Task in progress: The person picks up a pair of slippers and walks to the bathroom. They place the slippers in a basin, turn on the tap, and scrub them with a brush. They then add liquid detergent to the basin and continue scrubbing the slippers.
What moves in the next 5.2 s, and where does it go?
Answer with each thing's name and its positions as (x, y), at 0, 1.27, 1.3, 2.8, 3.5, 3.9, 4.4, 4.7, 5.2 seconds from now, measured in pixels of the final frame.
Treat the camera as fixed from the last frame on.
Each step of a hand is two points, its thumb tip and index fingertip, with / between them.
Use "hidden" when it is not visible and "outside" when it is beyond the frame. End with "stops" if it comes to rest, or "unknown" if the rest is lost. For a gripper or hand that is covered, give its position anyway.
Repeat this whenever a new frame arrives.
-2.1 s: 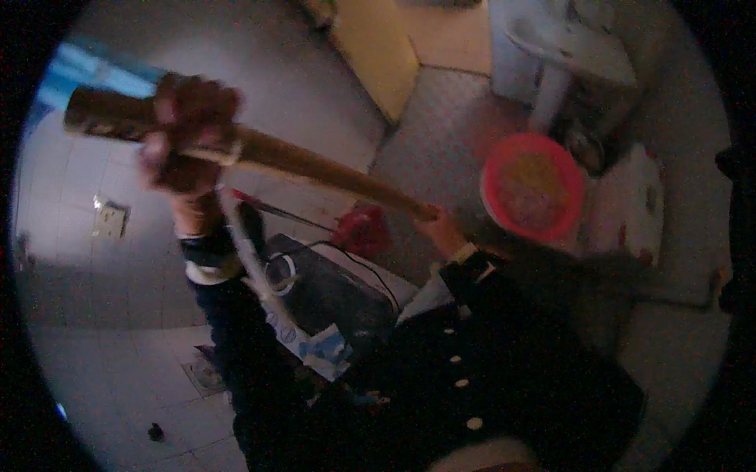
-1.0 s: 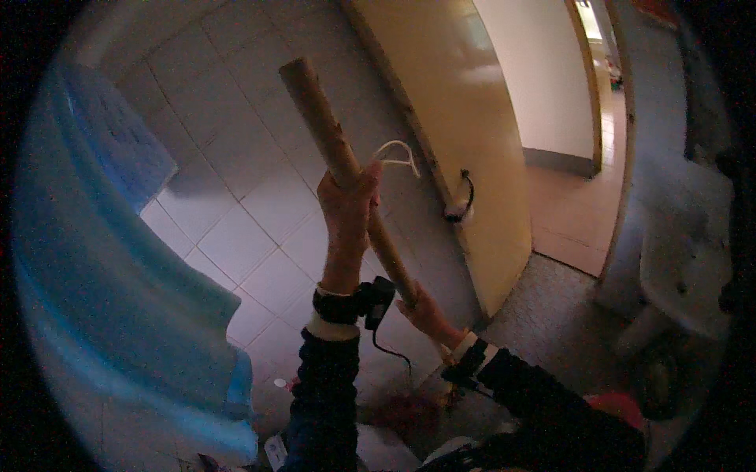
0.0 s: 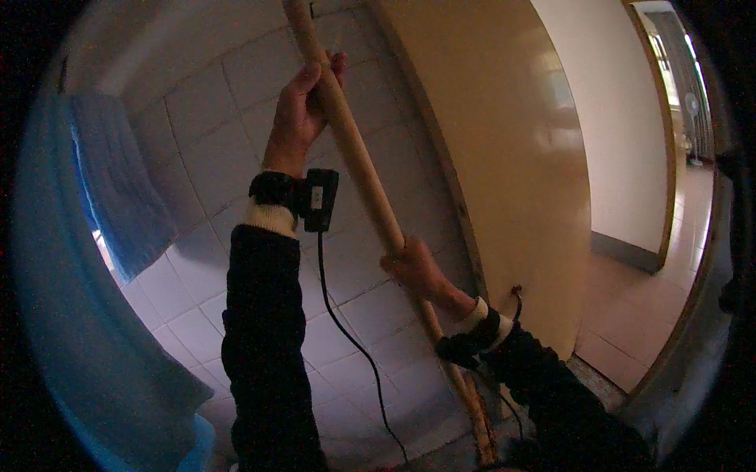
wooden-handled mop: (396, 242) (370, 220) (372, 221) (337, 205) (330, 203) (327, 205) (331, 198) (330, 202) (334, 205)
left hand: (313, 64)/(329, 54) (301, 76)/(301, 67) (306, 81)/(306, 71) (259, 57)/(269, 49) (252, 62)/(260, 53) (246, 56)/(259, 46) (248, 50)/(258, 40) (255, 50)/(262, 48) (254, 45)/(263, 46)
right hand: (382, 264)/(392, 257) (346, 207)/(355, 215) (348, 210)/(357, 218) (314, 199)/(322, 201) (301, 197)/(310, 195) (302, 196)/(312, 199) (305, 194)/(309, 193) (309, 202)/(315, 200) (314, 210)/(320, 206)

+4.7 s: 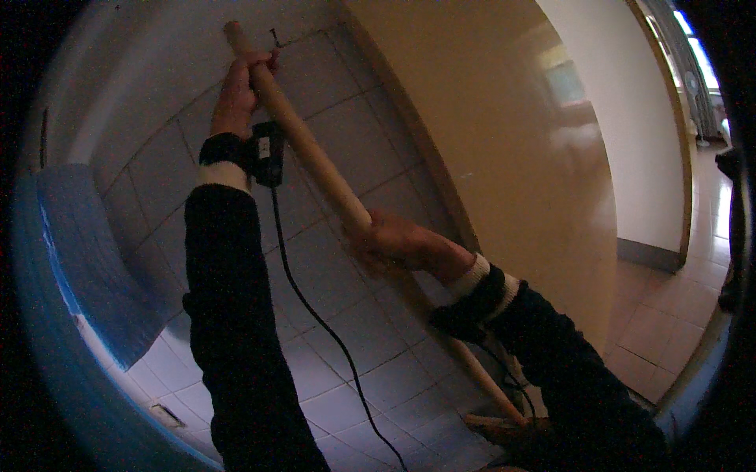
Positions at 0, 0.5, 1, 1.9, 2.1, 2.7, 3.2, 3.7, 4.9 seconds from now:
wooden-handled mop: (376, 245) (379, 247) (366, 247) (443, 334) (457, 353) (492, 392) (449, 411) (445, 407) (517, 393)
yellow door with black handle: (517, 177) (517, 177) (517, 177) (517, 177) (517, 177) (531, 380) (549, 391) (551, 359) (538, 292)
left hand: (261, 57)/(269, 56) (258, 51)/(269, 54) (258, 49)/(239, 36) (355, 178)/(342, 152) (416, 307)/(411, 290) (487, 372)/(485, 368) (438, 385)/(433, 384) (434, 365)/(431, 363) (529, 392)/(529, 394)
right hand: (348, 247)/(354, 244) (355, 256)/(361, 250) (339, 253)/(347, 250) (403, 308)/(398, 286) (432, 325)/(429, 306) (520, 358)/(523, 348) (531, 367)/(535, 357) (543, 367)/(548, 358) (564, 360)/(564, 364)

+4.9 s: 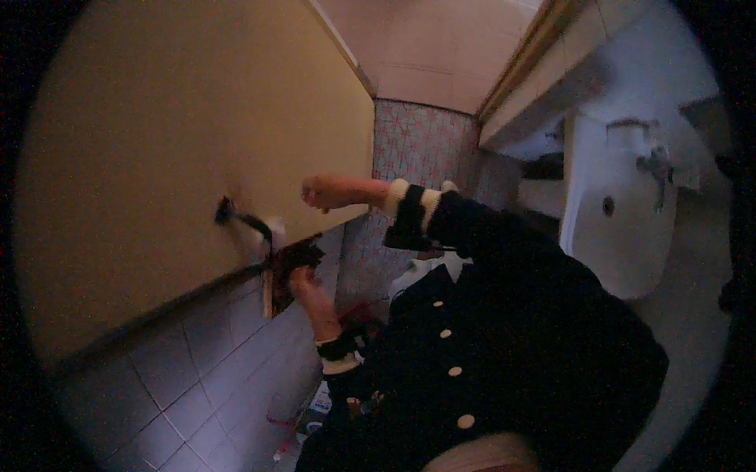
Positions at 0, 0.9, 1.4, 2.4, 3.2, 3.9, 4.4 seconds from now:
left hand: (298, 264)/(302, 260) (433, 34)/(427, 46) (575, 189)/(569, 197) (207, 6)/(232, 9) (121, 125)/(128, 120) (93, 152)/(98, 148) (87, 173)/(90, 170)
right hand: (306, 207)/(312, 205) (431, 34)/(442, 45) (572, 161)/(577, 175) outside (134, 90)/(138, 87) (97, 136)/(100, 133) (87, 148)/(89, 146)

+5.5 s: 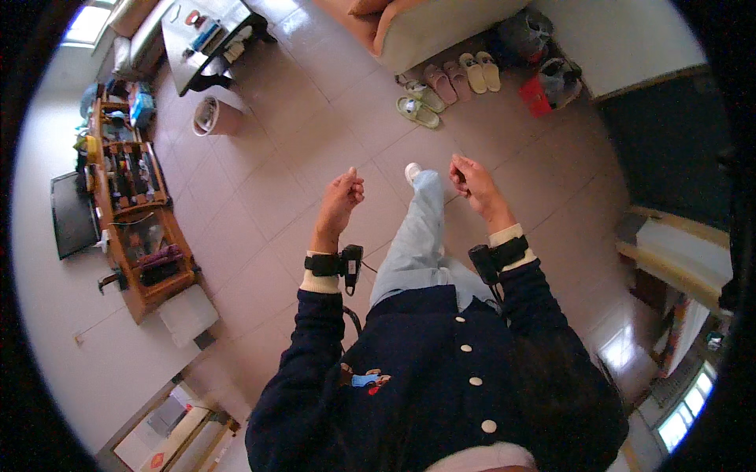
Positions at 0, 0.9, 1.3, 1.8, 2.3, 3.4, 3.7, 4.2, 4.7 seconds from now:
green slipper with dog face: (418, 113) (418, 113) (445, 131) (382, 203) (219, 318) (257, 329) (242, 379) (258, 376) (273, 367)
green slipper with dog face: (423, 93) (423, 93) (469, 103) (434, 158) (238, 261) (288, 258) (263, 323) (273, 317) (290, 309)
left hand: (351, 169)/(360, 181) (393, 125)/(409, 131) (415, 142)/(426, 136) (285, 243)/(302, 230) (77, 402)/(82, 389) (178, 393)/(188, 396) (184, 424)/(188, 426) (206, 417)/(209, 422) (229, 398)/(227, 400)
right hand: (457, 154)/(454, 171) (450, 90)/(443, 95) (450, 104)/(443, 108) (352, 194)/(336, 205) unknown

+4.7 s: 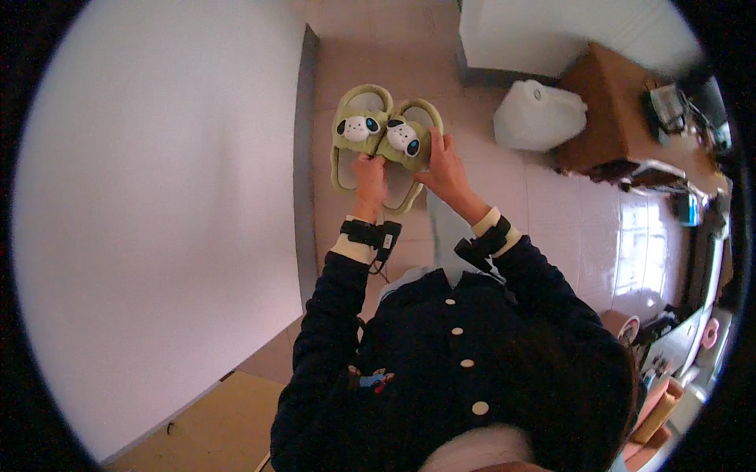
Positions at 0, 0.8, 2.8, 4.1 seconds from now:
green slipper with dog face: (359, 136) (390, 145) (414, 89) (421, 96)
green slipper with dog face: (406, 149) (436, 149) (430, 139) (418, 140)
left hand: (383, 156)/(381, 154) (401, 146)/(405, 147) (402, 123)/(413, 118) outside
right hand: (418, 173)/(431, 128) (449, 173)/(455, 126) (423, 106)/(451, 102) (416, 110)/(432, 122)

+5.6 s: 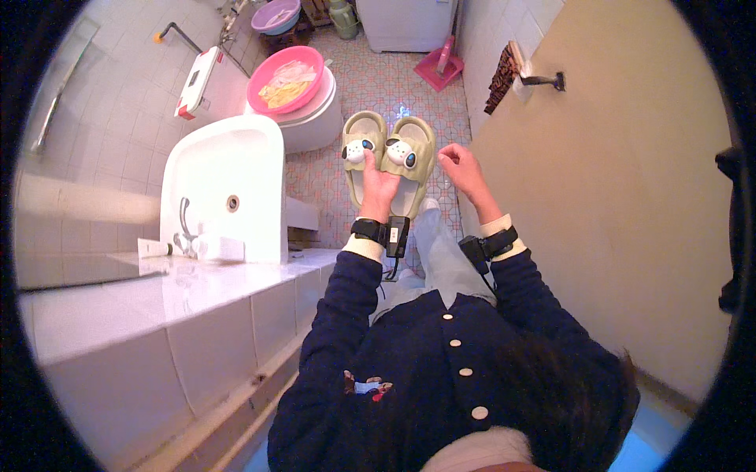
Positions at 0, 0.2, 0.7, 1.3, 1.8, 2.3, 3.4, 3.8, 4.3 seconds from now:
green slipper with dog face: (363, 156) (366, 155) (359, 188) (371, 208) (362, 236) (370, 234) (367, 207) (358, 211) (349, 200)
green slipper with dog face: (406, 162) (410, 164) (399, 205) (404, 234) (398, 265) (408, 259) (413, 216) (403, 211) (391, 196)
left hand: (366, 148)/(386, 137) (370, 148)/(390, 138) (363, 184)/(385, 176) (377, 207)/(401, 203) (373, 236)/(395, 232) (378, 232)/(396, 226) (374, 199)/(389, 187) (359, 199)/(372, 190) (356, 191)/(361, 183)
right hand: (439, 156)/(441, 154) (445, 156)/(446, 156) (403, 207)/(415, 184) (403, 243)/(419, 221) (412, 279)/(431, 251) (473, 277)/(483, 260) (512, 236)/(509, 226) (507, 205)/(502, 200) (485, 179)/(480, 176)

